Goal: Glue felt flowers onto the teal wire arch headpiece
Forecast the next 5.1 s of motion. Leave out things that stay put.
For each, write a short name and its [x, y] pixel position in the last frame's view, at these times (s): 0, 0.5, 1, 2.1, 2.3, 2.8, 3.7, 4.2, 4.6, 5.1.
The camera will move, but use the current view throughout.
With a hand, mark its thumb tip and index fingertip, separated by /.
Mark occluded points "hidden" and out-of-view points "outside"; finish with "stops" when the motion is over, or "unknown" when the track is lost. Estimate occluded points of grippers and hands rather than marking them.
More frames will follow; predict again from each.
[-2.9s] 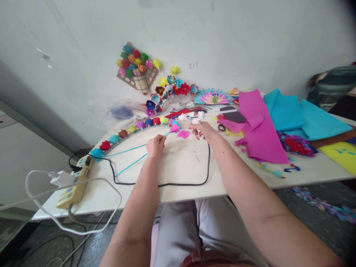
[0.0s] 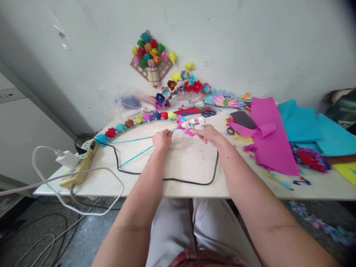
white hot glue gun: [195, 123] [194, 123] [193, 124] [195, 123] [197, 122] [207, 124] [200, 133] stops
right hand: [191, 131]/[197, 135] [190, 131]/[197, 135] [189, 132]/[195, 135] [191, 132]/[197, 135] [193, 130]/[199, 133] [207, 130]/[209, 128] [202, 129]/[202, 126] [197, 128]/[195, 129] [194, 128]/[196, 127] [194, 126]/[194, 128]

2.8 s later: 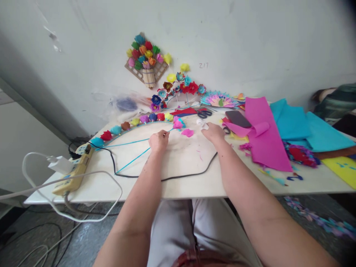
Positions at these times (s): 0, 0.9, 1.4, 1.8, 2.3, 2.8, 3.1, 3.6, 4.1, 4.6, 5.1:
white hot glue gun: [204, 125] [197, 133] stops
pink flower on teal wire stem: [177, 124] [177, 124] [178, 124] [178, 123] [176, 123] [177, 126] [178, 126] [180, 127] [182, 127] [184, 130] [185, 131]
pink petal: [189, 133] [189, 133] [189, 133] [189, 133] [186, 132] [183, 127] [185, 124] [189, 120] [193, 121] [192, 122] [187, 125]
left hand: [168, 132]/[166, 134] [169, 132]/[167, 134] [169, 132]/[167, 134] [169, 133]/[168, 134] [168, 132]/[167, 134] [169, 133]/[168, 135] [170, 133]/[168, 135] [171, 134]/[169, 136] [172, 134]/[171, 138] stops
right hand: [203, 130]/[205, 128] [199, 129]/[198, 126] [194, 128]/[192, 130] [191, 129]/[193, 128] [191, 127]/[191, 128] [188, 125]/[191, 125] [190, 123]/[193, 123] [195, 114]/[196, 118] [193, 120]/[194, 116] [192, 119]/[192, 116] [188, 126]/[184, 118]

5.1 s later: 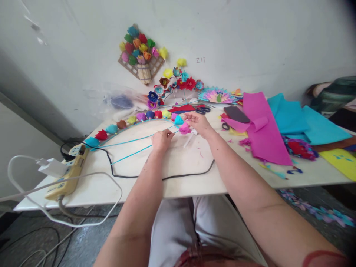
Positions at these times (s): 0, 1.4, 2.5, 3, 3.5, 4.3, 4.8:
right hand: [187, 123]/[183, 115] [187, 127]/[179, 120] [191, 123]/[190, 125] [190, 126]/[189, 126] [191, 123]/[191, 121] [181, 129]/[181, 128] [183, 127]/[180, 124]

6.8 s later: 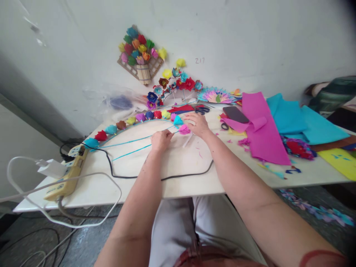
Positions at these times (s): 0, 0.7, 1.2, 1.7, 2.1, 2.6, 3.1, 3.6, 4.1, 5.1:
pink flower on teal wire stem: [184, 129] [183, 129] [182, 129] [182, 129] [180, 121] [180, 120] [181, 120] [182, 119] [182, 119] [179, 123]
right hand: [188, 123]/[183, 120] [182, 129]/[180, 126] [182, 130]/[180, 127] [182, 130]/[179, 128] [191, 118]/[190, 118] [180, 129]/[182, 132] [180, 125]/[181, 127] [183, 125]/[184, 128] [186, 127]/[186, 128] [202, 131]/[203, 126]

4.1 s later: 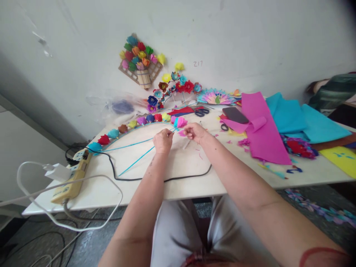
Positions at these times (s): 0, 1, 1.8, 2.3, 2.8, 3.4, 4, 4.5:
white hot glue gun: hidden [199, 133] [201, 119] [192, 118] [191, 120] stops
right hand: [185, 129]/[186, 130] [202, 133]/[203, 127] [203, 126]/[204, 124] [190, 128]/[194, 130] [187, 129]/[192, 131] [186, 130]/[193, 132] [187, 130]/[196, 132] [187, 129]/[196, 130]

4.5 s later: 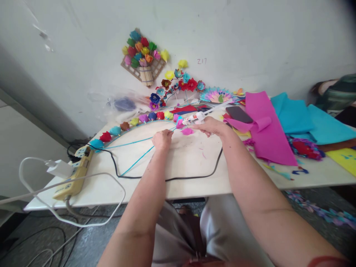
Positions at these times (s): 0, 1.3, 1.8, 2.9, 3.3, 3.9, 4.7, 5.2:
white hot glue gun: [194, 119] [196, 116] [197, 116] [195, 117] [201, 114] [200, 117] [198, 119] [197, 119]
right hand: [191, 127]/[200, 129] [193, 125]/[197, 129] [193, 125]/[198, 129] [193, 126]/[198, 130] [196, 121]/[199, 125] [196, 128]/[200, 131] stops

